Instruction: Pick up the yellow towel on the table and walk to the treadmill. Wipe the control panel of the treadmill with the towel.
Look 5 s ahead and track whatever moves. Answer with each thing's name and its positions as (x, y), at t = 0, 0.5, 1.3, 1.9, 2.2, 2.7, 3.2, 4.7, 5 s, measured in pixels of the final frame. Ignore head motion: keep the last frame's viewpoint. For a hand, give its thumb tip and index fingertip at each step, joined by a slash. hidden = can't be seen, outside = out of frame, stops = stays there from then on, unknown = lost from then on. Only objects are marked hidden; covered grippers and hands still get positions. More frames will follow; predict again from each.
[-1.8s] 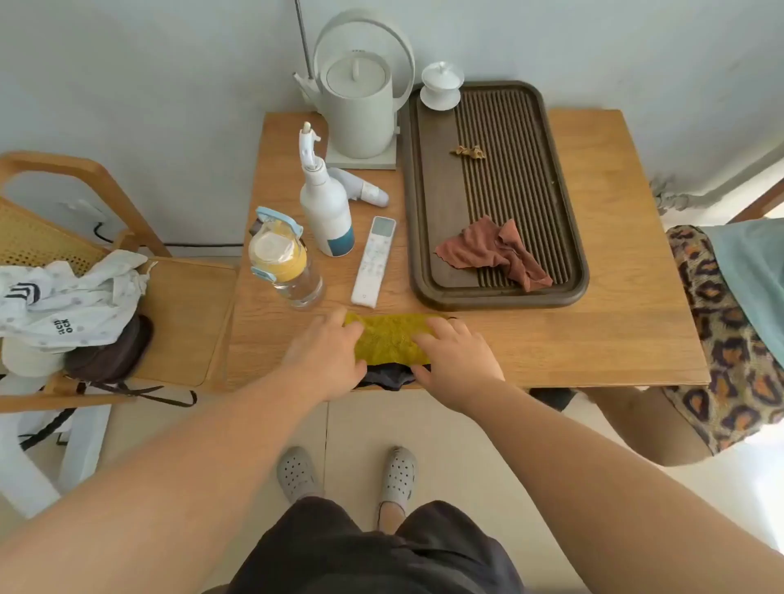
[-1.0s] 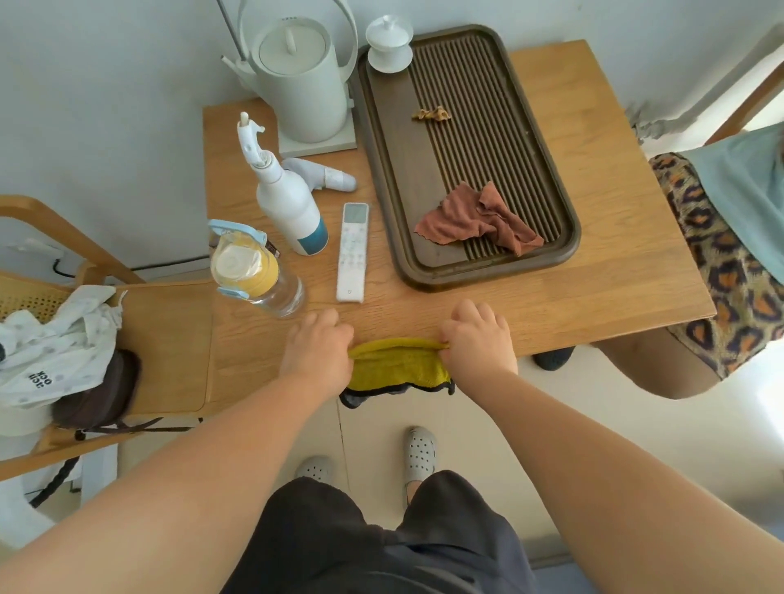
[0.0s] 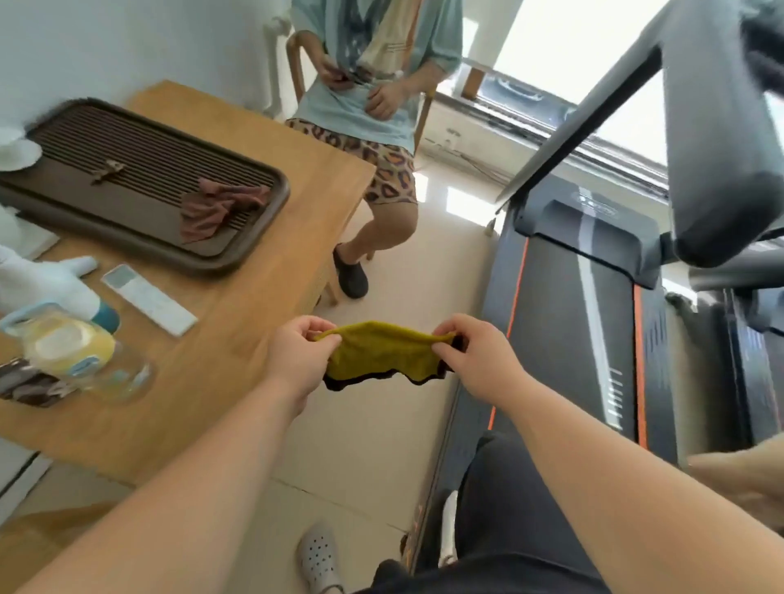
yellow and dark gray towel: (383, 352) (614, 394) outside outside outside outside outside outside outside
left hand: (340, 337)/(339, 334) (586, 360)/(585, 356) outside outside outside outside outside outside outside
right hand: (436, 345)/(434, 341) (659, 399)/(661, 397) outside outside outside outside outside outside (780, 25)/(772, 17)

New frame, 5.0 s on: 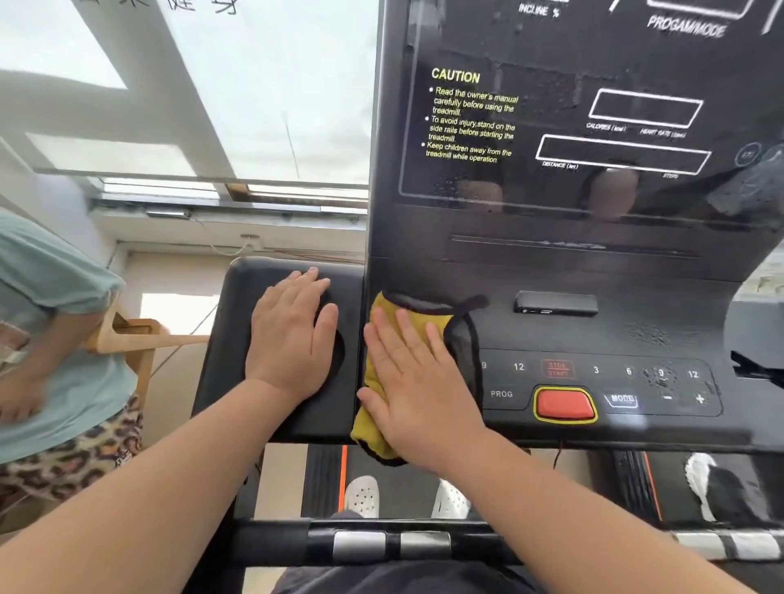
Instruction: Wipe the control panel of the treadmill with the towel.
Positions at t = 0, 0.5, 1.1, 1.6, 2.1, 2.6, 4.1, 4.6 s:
yellow and dark gray towel: (410, 361) (437, 351) (484, 382) (494, 389) (451, 383) (420, 377) (605, 403) (662, 371)
left hand: (328, 304)/(325, 284) (324, 303)/(323, 283) (324, 304)/(323, 282) (323, 303)/(322, 282) (324, 307)/(323, 282) (326, 309)/(324, 281) (523, 385)/(495, 341) (534, 372)/(500, 330)
right hand: (362, 387)/(372, 326) (401, 357)/(428, 298) (427, 391)/(478, 338) (458, 395)/(505, 342) (402, 435)/(412, 364) (370, 428)/(377, 359) (574, 441)/(562, 370) (625, 363)/(639, 309)

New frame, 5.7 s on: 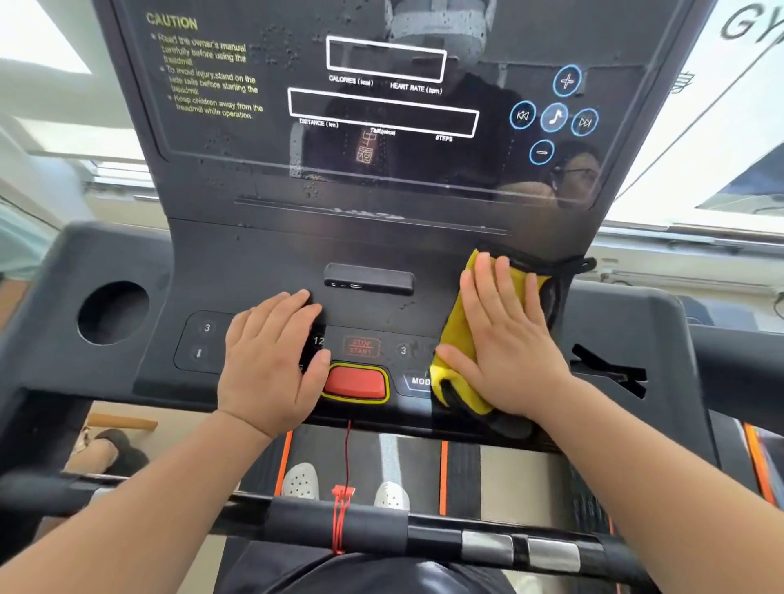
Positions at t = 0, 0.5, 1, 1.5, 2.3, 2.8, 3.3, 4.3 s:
yellow and dark gray towel: (490, 340) (500, 342) (487, 372) (463, 377) (409, 375) (418, 374) (459, 386) (262, 358)
left hand: (322, 348)/(312, 315) (321, 347)/(310, 316) (322, 351)/(314, 320) (320, 350)/(314, 319) (315, 349)/(309, 310) (315, 350)/(310, 313) (296, 342)/(302, 302) (185, 399)/(181, 307)
right hand: (442, 339)/(472, 273) (449, 343)/(479, 281) (436, 387)/(452, 317) (423, 445)/(428, 364) (365, 403)/(369, 324) (371, 425)/(383, 338) (408, 447)/(415, 364) (176, 410)/(221, 338)

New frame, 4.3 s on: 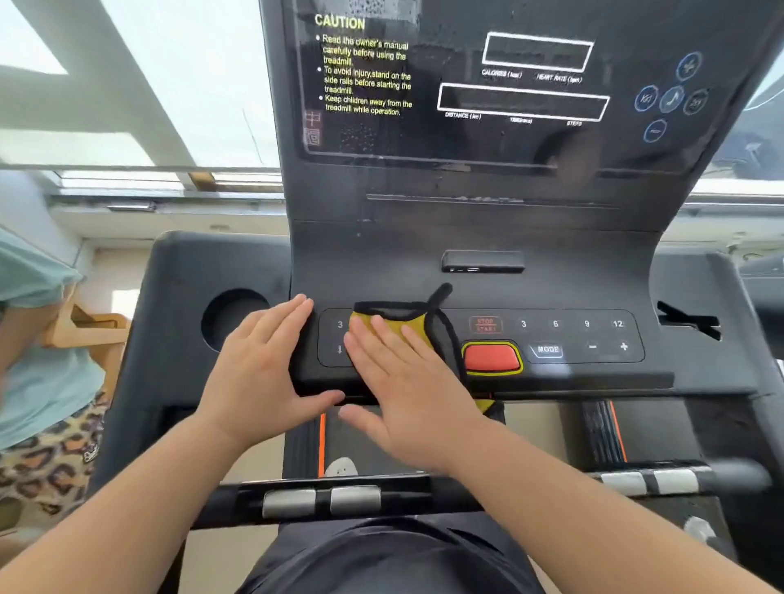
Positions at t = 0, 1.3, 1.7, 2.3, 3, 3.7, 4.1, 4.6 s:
yellow and dark gray towel: (407, 345) (387, 358) (369, 339) (350, 310) (353, 327) (333, 323) (322, 313) (292, 272)
left hand: (339, 395)/(305, 308) (265, 345)/(291, 292) (257, 321)/(273, 273) (308, 275)/(300, 241) (313, 252)/(322, 251) (301, 207)/(296, 236) (316, 273)/(311, 241) (299, 191)/(309, 167)
right hand: (344, 404)/(353, 333) (335, 432)/(347, 354) (320, 337)/(338, 269) (363, 264)/(357, 221) (364, 247)/(370, 254) (338, 230)/(344, 240) (373, 256)/(349, 197) (363, 204)/(369, 205)

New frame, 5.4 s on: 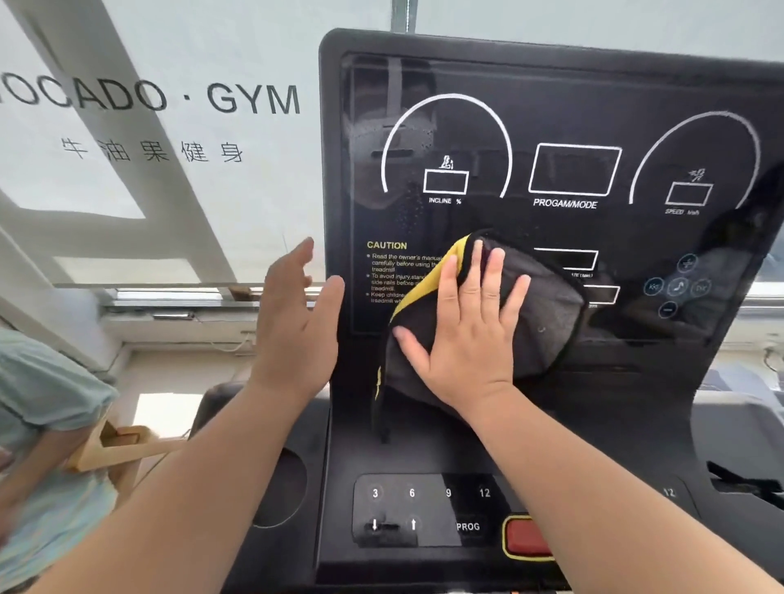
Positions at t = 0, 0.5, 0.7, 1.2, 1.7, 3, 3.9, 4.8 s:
yellow and dark gray towel: (478, 321) (455, 247) (465, 188) (441, 302) (438, 190) (497, 210) (497, 146) (456, 287)
left hand: (334, 279)/(320, 242) (295, 269)/(326, 238) (304, 278)/(329, 239) (284, 254)/(327, 236) (273, 253)/(329, 238) (270, 252)/(331, 240) (270, 251)/(338, 238) (266, 310)/(333, 300)
right hand: (401, 322)/(459, 252) (395, 296)/(372, 205) (388, 239)/(389, 113) (390, 341)/(360, 266) (354, 236)/(363, 111) (408, 266)/(447, 114) (395, 182)/(438, 40) (376, 315)/(406, 211)

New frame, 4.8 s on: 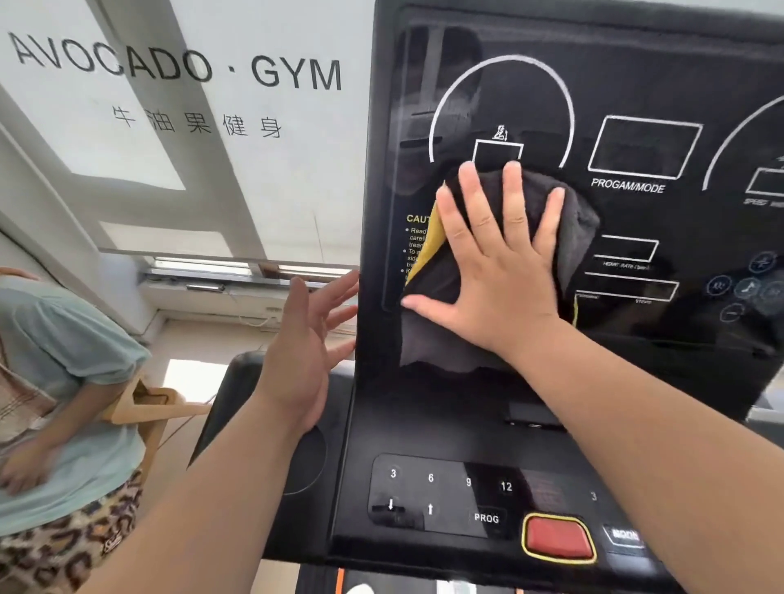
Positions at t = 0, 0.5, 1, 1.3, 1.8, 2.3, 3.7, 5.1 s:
yellow and dark gray towel: (496, 269) (462, 344) (509, 185) (453, 243) (653, 204) (568, 255) (542, 119) (783, 188)
left hand: (299, 277)/(365, 274) (310, 277)/(366, 276) (328, 279)/(368, 271) (317, 256)/(346, 249) (409, 249)/(355, 197) (418, 218)/(391, 215) (423, 210)/(365, 182) (510, 283)/(455, 206)
right hand: (409, 293)/(450, 185) (404, 361)/(400, 287) (410, 190)/(491, 64) (384, 259)/(396, 163) (556, 191)/(676, 78) (489, 281)/(507, 176) (439, 137)/outside (663, 187)/(783, 59)

